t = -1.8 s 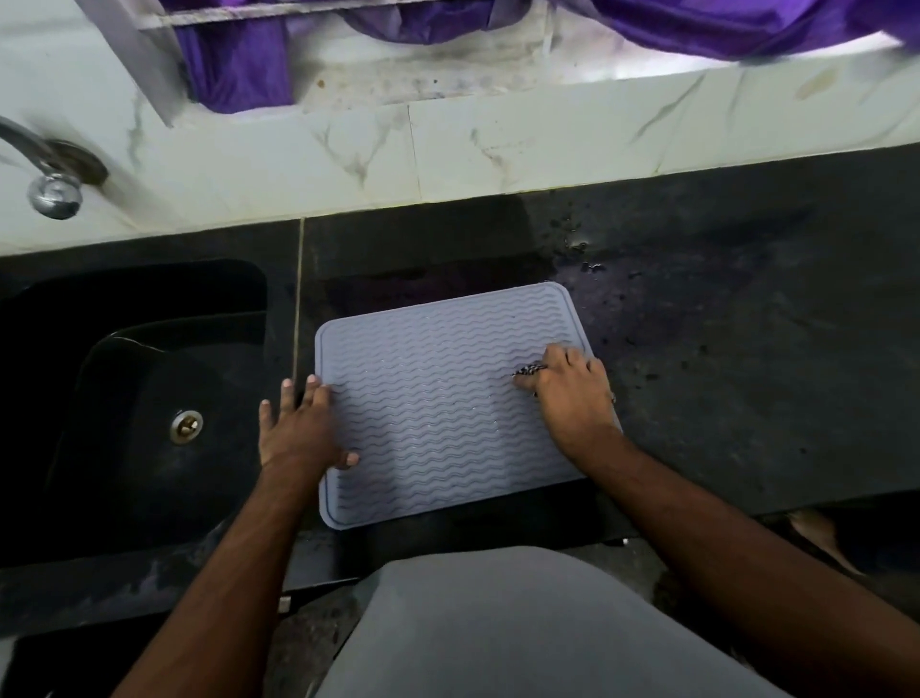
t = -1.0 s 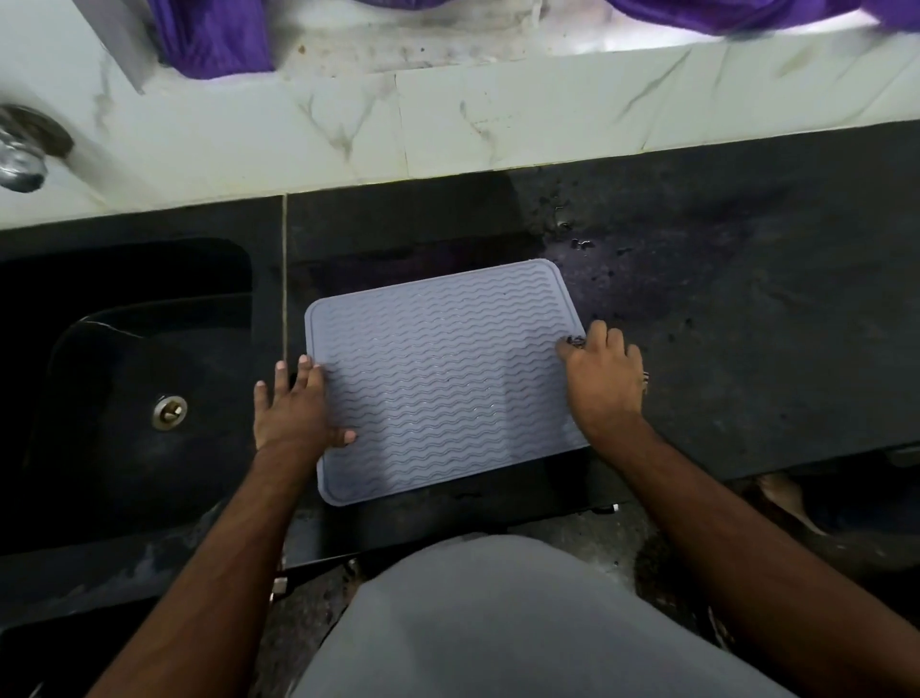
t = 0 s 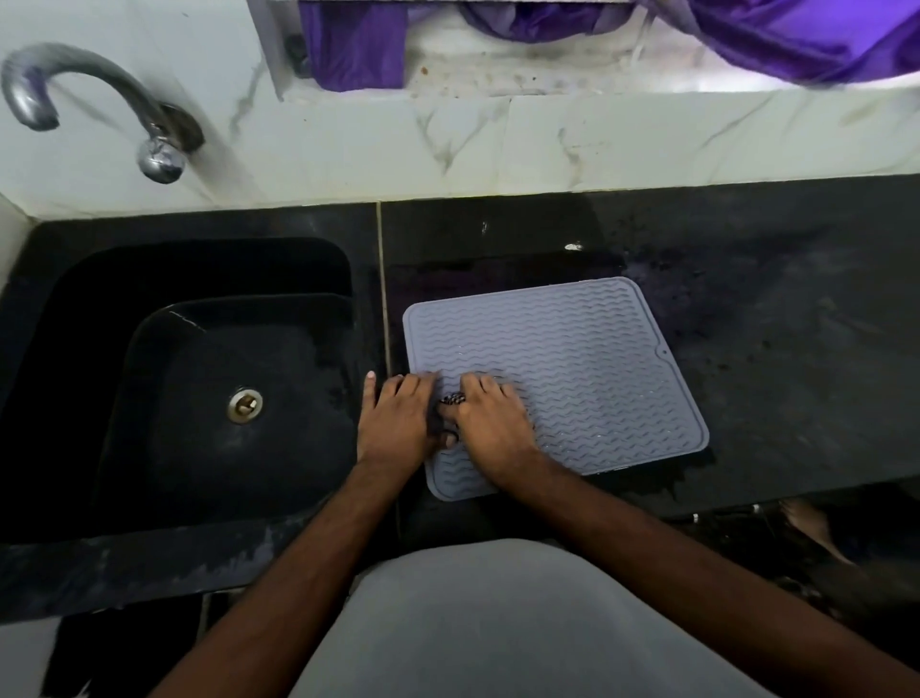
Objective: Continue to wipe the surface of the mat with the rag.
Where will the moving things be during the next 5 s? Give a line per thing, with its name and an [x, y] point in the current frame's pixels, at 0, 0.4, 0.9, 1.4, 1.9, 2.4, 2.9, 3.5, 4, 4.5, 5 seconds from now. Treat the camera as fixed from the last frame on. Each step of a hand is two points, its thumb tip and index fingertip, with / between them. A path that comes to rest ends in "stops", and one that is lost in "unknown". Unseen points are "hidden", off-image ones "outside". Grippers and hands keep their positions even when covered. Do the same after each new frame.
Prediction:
black-and-white checkered rag: [454, 399] [505, 390] [575, 378] [637, 368] [698, 367] [560, 387] [459, 415] [524, 406] [588, 399] [644, 391] [699, 388]
left hand: [457, 434]/[435, 369] [457, 429]/[435, 366] [488, 411]/[430, 366] [492, 417]/[427, 372] [491, 415]/[432, 370] [486, 450]/[436, 386] [467, 463]/[426, 384] [461, 458]/[437, 393] [450, 436]/[437, 387] [443, 449]/[432, 397] [442, 439]/[436, 403]
right hand: [446, 429]/[439, 408] [505, 406]/[483, 392] [580, 393]/[553, 376] [641, 380]/[613, 367] [697, 381]/[681, 366] [564, 397]/[538, 371] [453, 459]/[441, 426] [529, 417]/[502, 406] [590, 406]/[566, 394] [649, 397]/[621, 384] [701, 393]/[675, 376]

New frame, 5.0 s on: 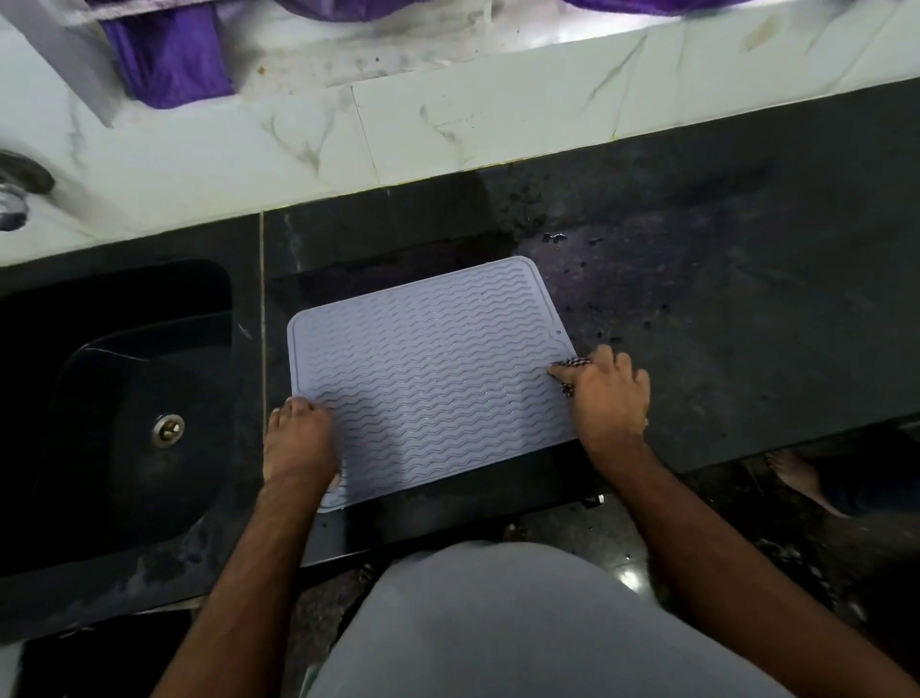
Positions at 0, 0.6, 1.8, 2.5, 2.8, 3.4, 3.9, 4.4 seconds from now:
black-and-white checkered rag: [576, 368] [449, 395] [331, 465] [323, 412] [338, 407] [320, 414] [324, 413] [333, 406]
left hand: [315, 451]/[310, 414] [338, 476]/[320, 413] [335, 472]/[315, 407] [301, 388]/[323, 395] [285, 376]/[297, 377] [287, 368]/[295, 368] [278, 367]/[286, 374] [282, 361]/[297, 364]
right hand: [575, 375]/[556, 358] [456, 411]/[427, 372] [340, 460]/[320, 440] [331, 415]/[331, 390] [376, 340]/[358, 369] [349, 389]/[355, 412] [377, 389]/[386, 397] [378, 359]/[345, 367]

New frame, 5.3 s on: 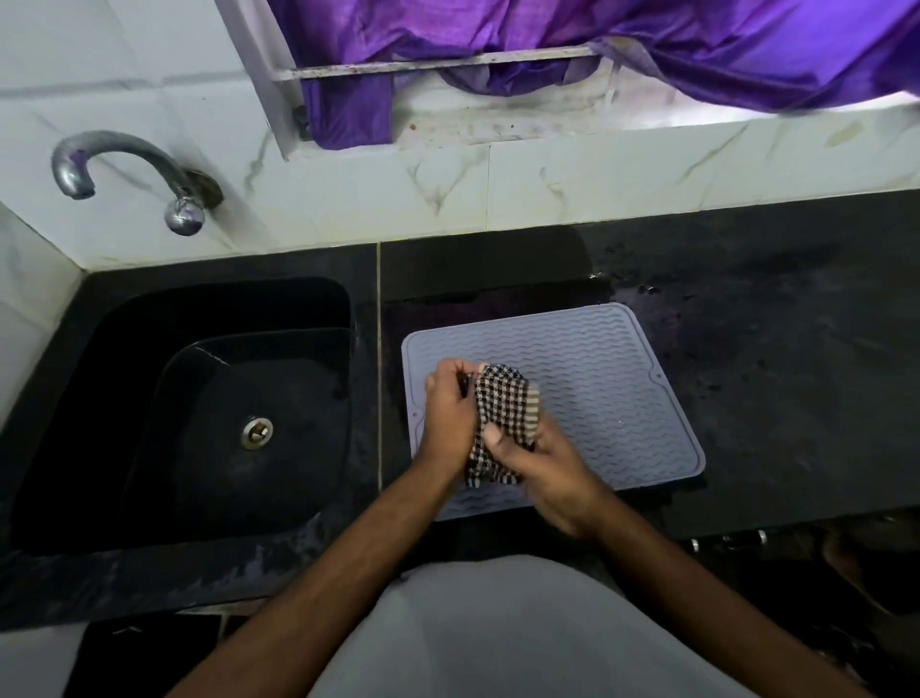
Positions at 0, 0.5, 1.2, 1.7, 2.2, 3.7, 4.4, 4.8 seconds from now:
black-and-white checkered rag: [502, 417] [495, 434] [444, 442] [505, 432] [545, 426] [583, 407] [467, 449] [564, 434]
left hand: [482, 379]/[482, 376] [445, 501]/[432, 413] [449, 507]/[409, 407] [448, 505]/[419, 411] [442, 495]/[419, 409] [519, 471]/[472, 392] [456, 503]/[422, 406] [453, 502]/[422, 405]
right hand: [480, 428]/[476, 398] [509, 461]/[485, 451] [461, 472]/[452, 464] [526, 464]/[522, 458] [570, 449]/[558, 438] [604, 437]/[588, 433] [479, 481]/[477, 474] [585, 463]/[576, 457]

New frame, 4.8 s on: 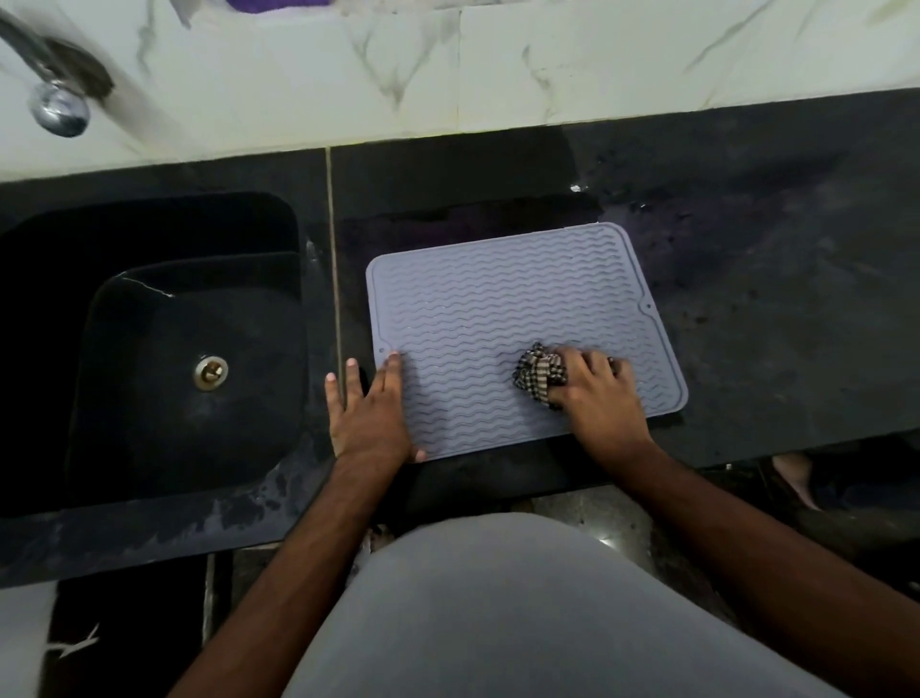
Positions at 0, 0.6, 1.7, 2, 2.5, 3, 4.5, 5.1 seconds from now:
black-and-white checkered rag: [542, 373] [640, 361] [464, 401] [554, 385] [658, 367] [414, 421] [449, 429] [567, 402]
left hand: [424, 447]/[387, 347] [422, 449]/[392, 348] [427, 450]/[387, 350] [427, 446]/[386, 349] [427, 445]/[390, 349] [420, 450]/[401, 356] [417, 456]/[419, 361] [415, 454]/[421, 362]
right hand: [563, 403]/[553, 396] [659, 390]/[651, 381] [478, 440]/[482, 432] [571, 425]/[570, 416] [667, 408]/[668, 401] [429, 457]/[425, 444] [465, 467]/[460, 460] [594, 441]/[581, 431]

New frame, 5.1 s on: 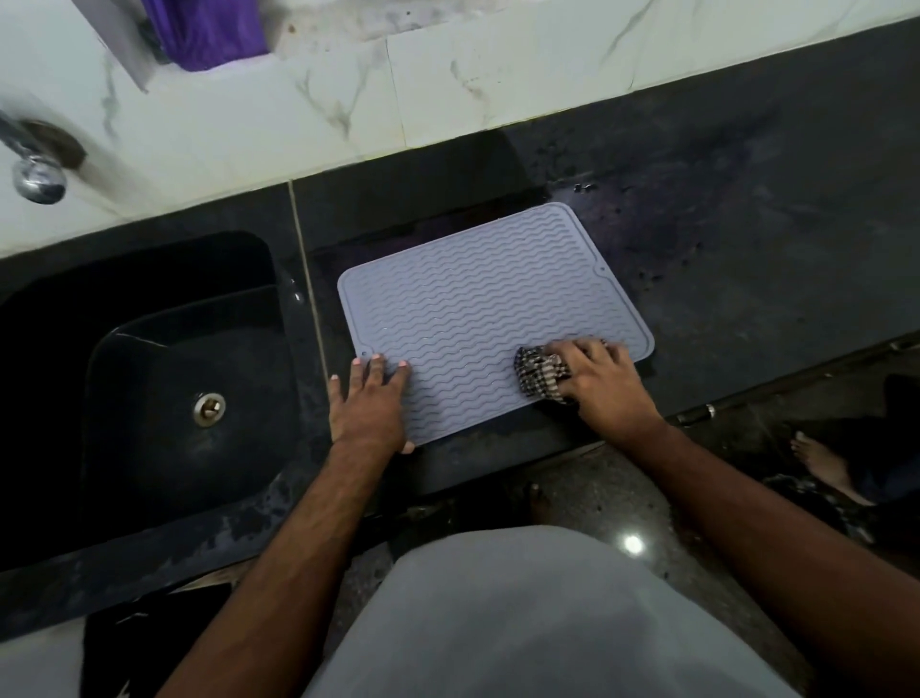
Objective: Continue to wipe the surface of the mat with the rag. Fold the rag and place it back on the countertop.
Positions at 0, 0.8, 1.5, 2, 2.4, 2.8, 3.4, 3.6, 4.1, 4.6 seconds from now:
black-and-white checkered rag: [542, 373] [498, 377] [517, 390] [626, 348] [443, 385] [578, 327] [366, 347] [383, 306] [353, 257] [183, 295]
left hand: [407, 445]/[399, 357] [409, 447]/[397, 357] [407, 442]/[393, 365] [404, 436]/[390, 368] [404, 421]/[392, 369] [402, 422]/[386, 370] [403, 415]/[393, 377] [393, 394]/[379, 363] [376, 318]/[332, 326] [159, 266]/[167, 255]
right hand: [573, 404]/[561, 398] [533, 413]/[516, 404] [549, 420]/[545, 427] [653, 390]/[633, 378] [466, 428]/[450, 419] [608, 352]/[587, 353] [381, 361]/[365, 361] [382, 299]/[376, 295] [343, 252]/[329, 235] [167, 241]/[158, 230]

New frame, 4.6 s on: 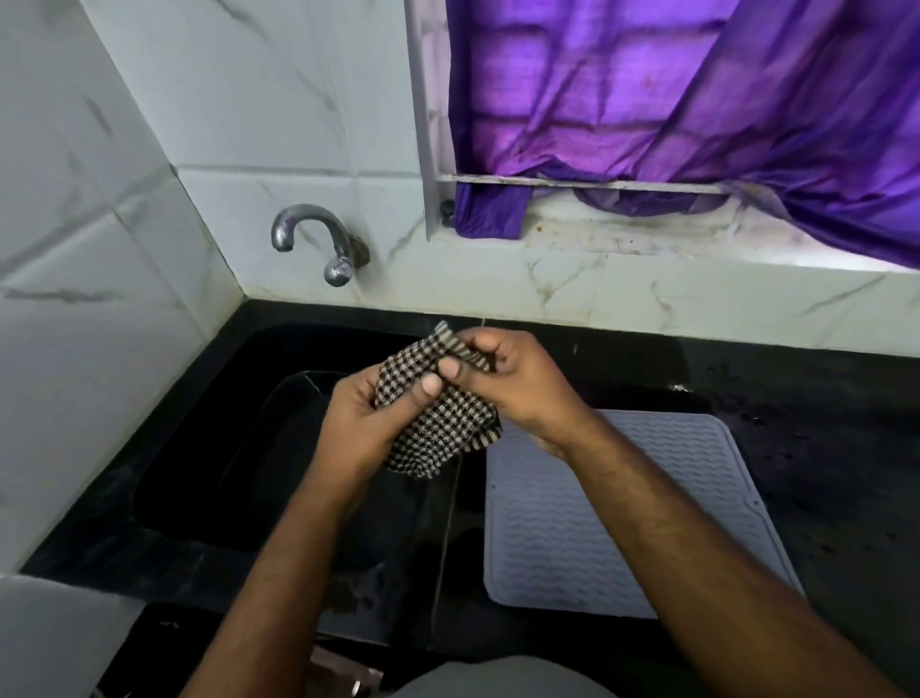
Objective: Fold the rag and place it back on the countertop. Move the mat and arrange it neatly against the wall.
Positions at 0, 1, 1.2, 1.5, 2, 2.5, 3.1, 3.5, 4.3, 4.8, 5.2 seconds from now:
black-and-white checkered rag: [434, 404] [445, 372] [435, 349] [457, 317] [478, 303] [475, 303] [465, 318] [429, 348] [411, 551] [434, 535] [434, 535]
left hand: [435, 382]/[438, 374] [469, 326]/[459, 344] [492, 325]/[471, 329] [465, 305]/[458, 276] [426, 275]/[467, 281] [453, 240]/[464, 249] [448, 265]/[446, 259] [418, 284]/[418, 282] [401, 586]/[378, 580] [444, 482]/[424, 468] [545, 431]/[530, 409]
right hand: [445, 366]/[439, 355] [429, 397]/[432, 338] [432, 351]/[447, 288] [478, 299]/[448, 280] [492, 244]/[488, 258] [505, 269]/[518, 263] [482, 281]/[434, 279] [421, 364]/[403, 328] [420, 504]/[422, 484] [473, 453]/[470, 444] [593, 430]/[586, 428]

